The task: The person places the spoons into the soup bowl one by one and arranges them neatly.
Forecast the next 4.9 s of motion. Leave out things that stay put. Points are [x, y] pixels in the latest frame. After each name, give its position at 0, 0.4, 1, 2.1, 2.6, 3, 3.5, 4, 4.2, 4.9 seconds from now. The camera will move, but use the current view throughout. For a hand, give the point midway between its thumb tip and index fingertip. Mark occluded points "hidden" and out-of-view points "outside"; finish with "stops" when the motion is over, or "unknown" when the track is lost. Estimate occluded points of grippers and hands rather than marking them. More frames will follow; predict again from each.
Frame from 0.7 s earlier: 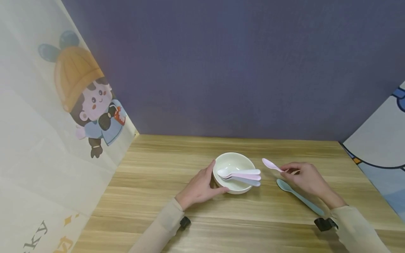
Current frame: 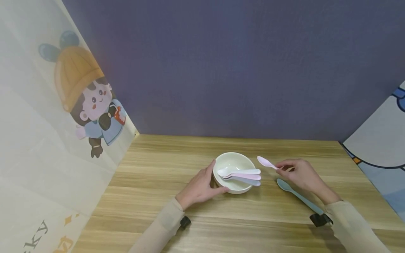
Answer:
pink plastic spoon: [276, 168] [272, 166] [266, 165] [256, 163] [250, 164] [247, 165] [242, 166] [240, 168] stops
right hand: [278, 170] [275, 168] [269, 167] [257, 165] [253, 165] [249, 166] [244, 168] stops

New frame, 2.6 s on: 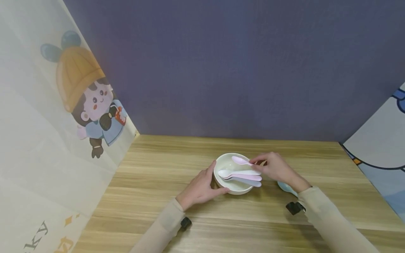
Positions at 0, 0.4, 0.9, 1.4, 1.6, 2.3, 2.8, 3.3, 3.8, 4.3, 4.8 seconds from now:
pink plastic spoon: [251, 164] [247, 165] [243, 166] [240, 169] stops
right hand: [253, 166] [250, 166] [245, 169] [242, 170] [242, 170] [245, 169] [250, 167] [260, 164] [267, 167] [274, 173] [280, 178]

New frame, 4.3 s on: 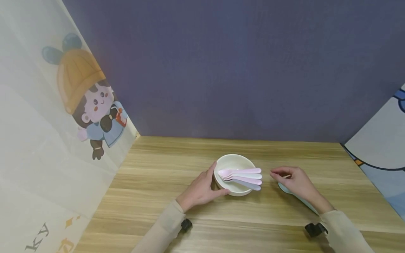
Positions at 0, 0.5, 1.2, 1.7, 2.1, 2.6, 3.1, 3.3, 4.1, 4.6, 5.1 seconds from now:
light teal plastic spoon: [299, 197] [299, 197] [299, 197] [299, 197] [299, 197] [298, 196] [298, 196] [298, 196] [297, 190] [294, 187] [291, 182]
right hand: [274, 174] [281, 179] [294, 185] [299, 192] [300, 195] [301, 198] [301, 199] [301, 198] [301, 194] [297, 189] [294, 185]

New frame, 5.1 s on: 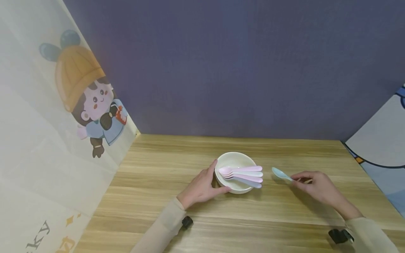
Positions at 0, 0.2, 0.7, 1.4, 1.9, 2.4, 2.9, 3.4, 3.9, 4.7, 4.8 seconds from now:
light teal plastic spoon: [292, 180] [290, 179] [287, 176] [284, 173] [278, 170] [275, 168] [270, 167] [267, 167] [264, 166] [256, 163] [254, 163]
right hand: [294, 183] [293, 182] [289, 178] [286, 175] [280, 171] [277, 170] [272, 168] [268, 169] [264, 166] [257, 165] [256, 164]

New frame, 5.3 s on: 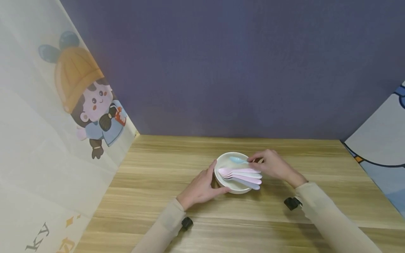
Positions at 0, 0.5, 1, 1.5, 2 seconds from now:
light teal plastic spoon: [249, 163] [245, 163] [242, 165] [239, 166] [238, 167]
right hand: [251, 164] [247, 165] [243, 167] [240, 168] [240, 168]

